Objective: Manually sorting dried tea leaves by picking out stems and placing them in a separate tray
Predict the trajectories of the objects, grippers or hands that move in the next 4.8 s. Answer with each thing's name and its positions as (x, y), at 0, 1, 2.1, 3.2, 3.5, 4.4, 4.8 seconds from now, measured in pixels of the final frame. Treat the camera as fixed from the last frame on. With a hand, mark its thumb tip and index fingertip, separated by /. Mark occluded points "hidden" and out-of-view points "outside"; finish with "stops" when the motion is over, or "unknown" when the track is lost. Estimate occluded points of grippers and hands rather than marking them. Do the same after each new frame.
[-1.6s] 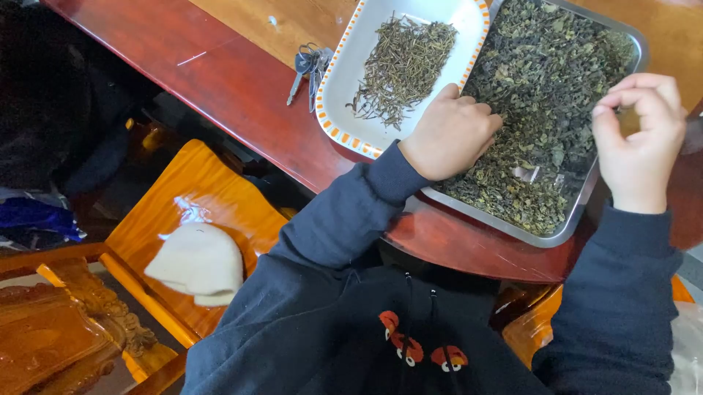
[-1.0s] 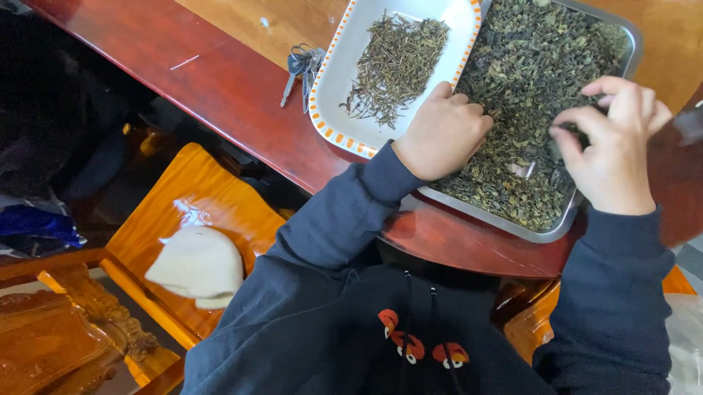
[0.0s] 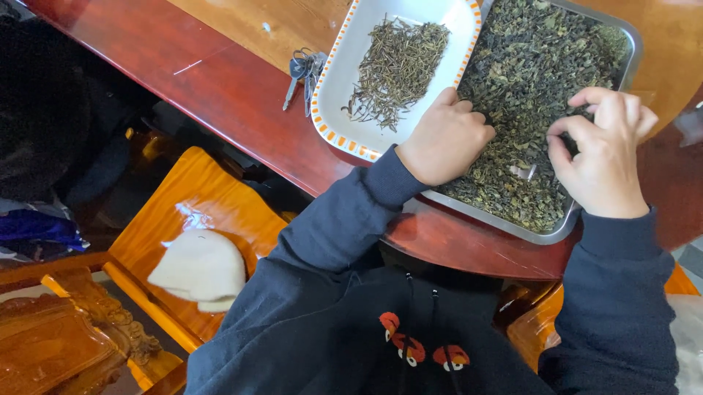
dried tea sprig: hidden hidden (555, 153) (531, 156) (528, 157) hidden hidden
left hand: (474, 136)/(473, 146) (508, 124)/(498, 137) (496, 128)/(480, 126) (523, 151)/(514, 149) (531, 158)/(518, 149) (490, 136)/(482, 143) (474, 131)/(459, 135)
right hand: (553, 132)/(556, 138) (582, 121)/(581, 119) (559, 154)/(565, 154) (545, 154)/(541, 154) (533, 155)/(545, 140) (557, 142)/(565, 124) (547, 164)/(537, 191)

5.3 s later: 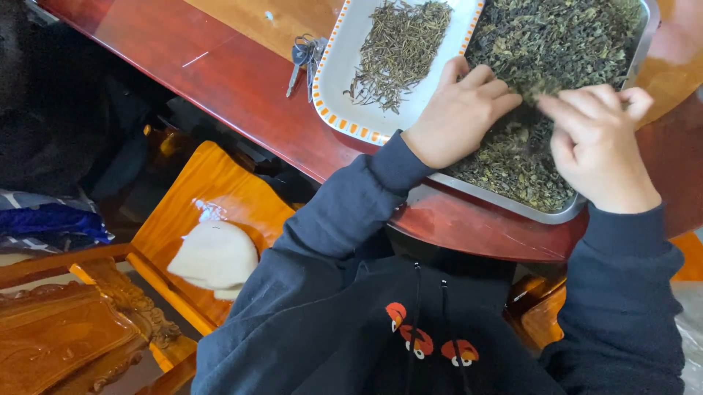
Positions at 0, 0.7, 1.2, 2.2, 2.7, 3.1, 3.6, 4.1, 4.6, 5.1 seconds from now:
left hand: (497, 104)/(516, 98) (474, 113)/(468, 125) (476, 116)/(469, 125) (472, 102)/(466, 115) (470, 103)/(467, 115) (511, 104)/(496, 106) (480, 107)/(470, 115) (495, 120)/(492, 124) (450, 87)/(470, 93) (483, 127)/(485, 134)
right hand: (569, 118)/(540, 108) (531, 128)/(502, 132) (527, 119)/(504, 118) (505, 119)/(514, 126) (515, 118)/(512, 125) (511, 116)/(515, 116) (563, 132)/(547, 142) (519, 142)/(507, 136) (571, 100)/(564, 78) (596, 86)/(583, 86)

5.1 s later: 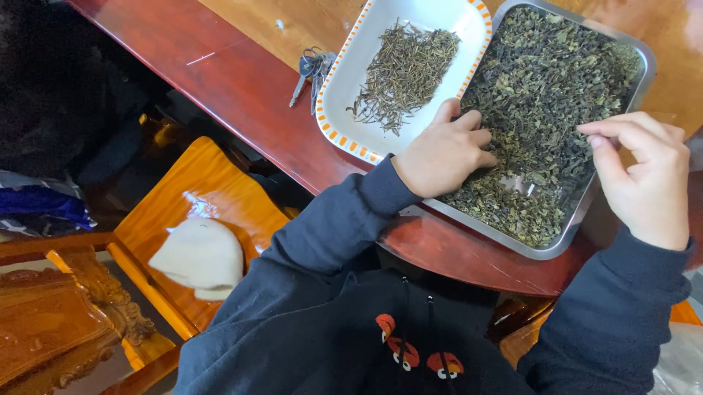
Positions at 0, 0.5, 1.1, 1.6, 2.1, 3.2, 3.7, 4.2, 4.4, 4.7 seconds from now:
left hand: (483, 160)/(485, 166) (472, 133)/(474, 145) (480, 138)/(475, 148) (474, 143)/(472, 154) (474, 143)/(474, 154) (471, 143)/(470, 153) (473, 144)/(472, 152) (470, 139)/(477, 147) (504, 149)/(489, 147) (510, 149)/(495, 149)
right hand: (595, 133)/(583, 131) (548, 132)/(541, 126) (521, 128)/(517, 128) (559, 128)/(543, 126) (530, 136)/(526, 142) (560, 131)/(555, 136) (535, 153)/(524, 148) (526, 149)/(527, 150) (511, 152)/(518, 148) (509, 150)/(517, 144)

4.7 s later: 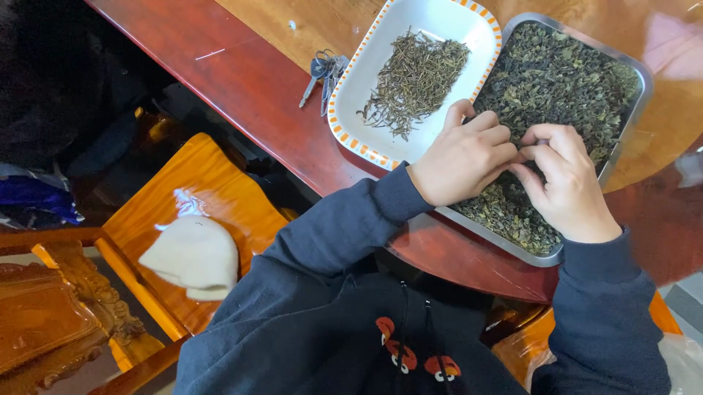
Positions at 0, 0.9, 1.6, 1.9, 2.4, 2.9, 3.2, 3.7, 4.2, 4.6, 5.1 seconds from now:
dried tea sprig: hidden hidden hidden hidden hidden hidden hidden hidden hidden (531, 160) (515, 163)
left hand: (516, 160)/(501, 159) (510, 161)/(504, 165) (513, 165)/(508, 169) (501, 171)/(505, 167) (429, 105)/(443, 104) (445, 116)/(458, 115) (468, 109)/(466, 120) (485, 124)/(479, 131) (483, 125)/(475, 134) (488, 128)/(479, 137) (515, 166)/(505, 162)
right hand: (514, 161)/(522, 155) (509, 166)/(523, 165) (508, 166)/(525, 166) (499, 170)/(518, 165) (535, 147)/(535, 149) (511, 158)/(510, 162) (527, 152)/(528, 156) (586, 143)/(578, 140) (531, 166)/(540, 159) (539, 158)/(536, 162) (514, 160)/(527, 166)

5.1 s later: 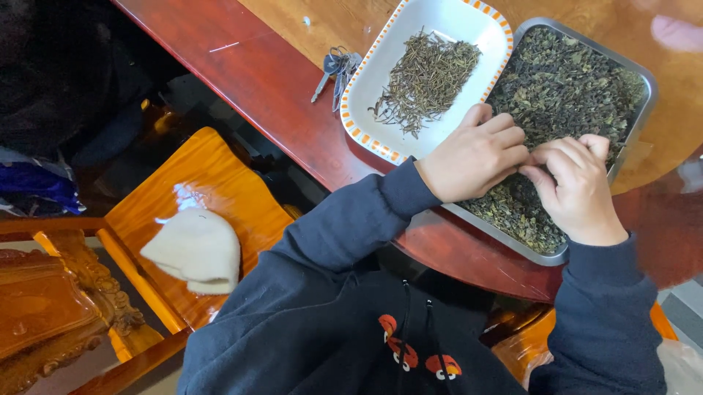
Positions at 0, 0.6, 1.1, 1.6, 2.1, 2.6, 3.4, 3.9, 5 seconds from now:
left hand: (525, 165)/(514, 161) (529, 168)/(520, 166) (524, 166)/(520, 165) (528, 166)/(515, 166) (450, 98)/(455, 100) (492, 152)/(480, 157) (513, 150)/(506, 160) (520, 112)/(546, 117) (482, 78)/(490, 87)
right hand: (522, 161)/(534, 167) (522, 167)/(536, 170) (524, 167)/(532, 167) (523, 168)/(531, 167) (536, 164)/(541, 168) (519, 187)/(528, 193) (528, 173)/(521, 161) (593, 148)/(587, 133) (575, 144)/(569, 136)

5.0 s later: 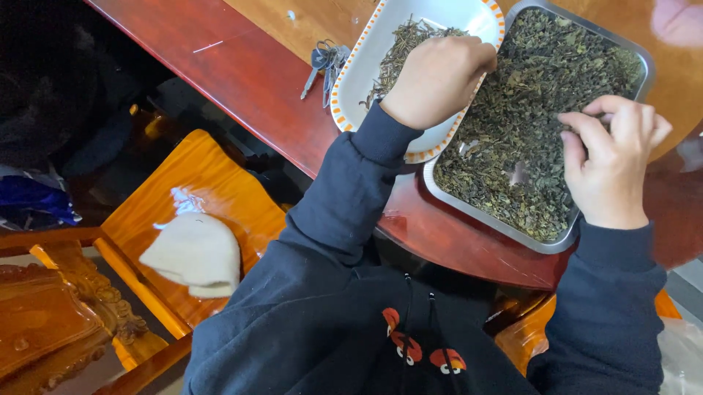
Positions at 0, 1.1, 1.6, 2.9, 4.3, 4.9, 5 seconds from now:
left hand: (473, 65)/(482, 73) (478, 82)/(482, 88) (480, 86)/(488, 97) (480, 95)/(481, 103) (503, 124)/(507, 128) (486, 121)/(493, 130) (485, 148)/(499, 151)
right hand: (570, 128)/(564, 120) (522, 148)/(515, 144) (584, 122)/(572, 109) (622, 141)/(583, 120) (567, 157)/(537, 133) (610, 156)/(583, 150) (626, 167)/(595, 152)

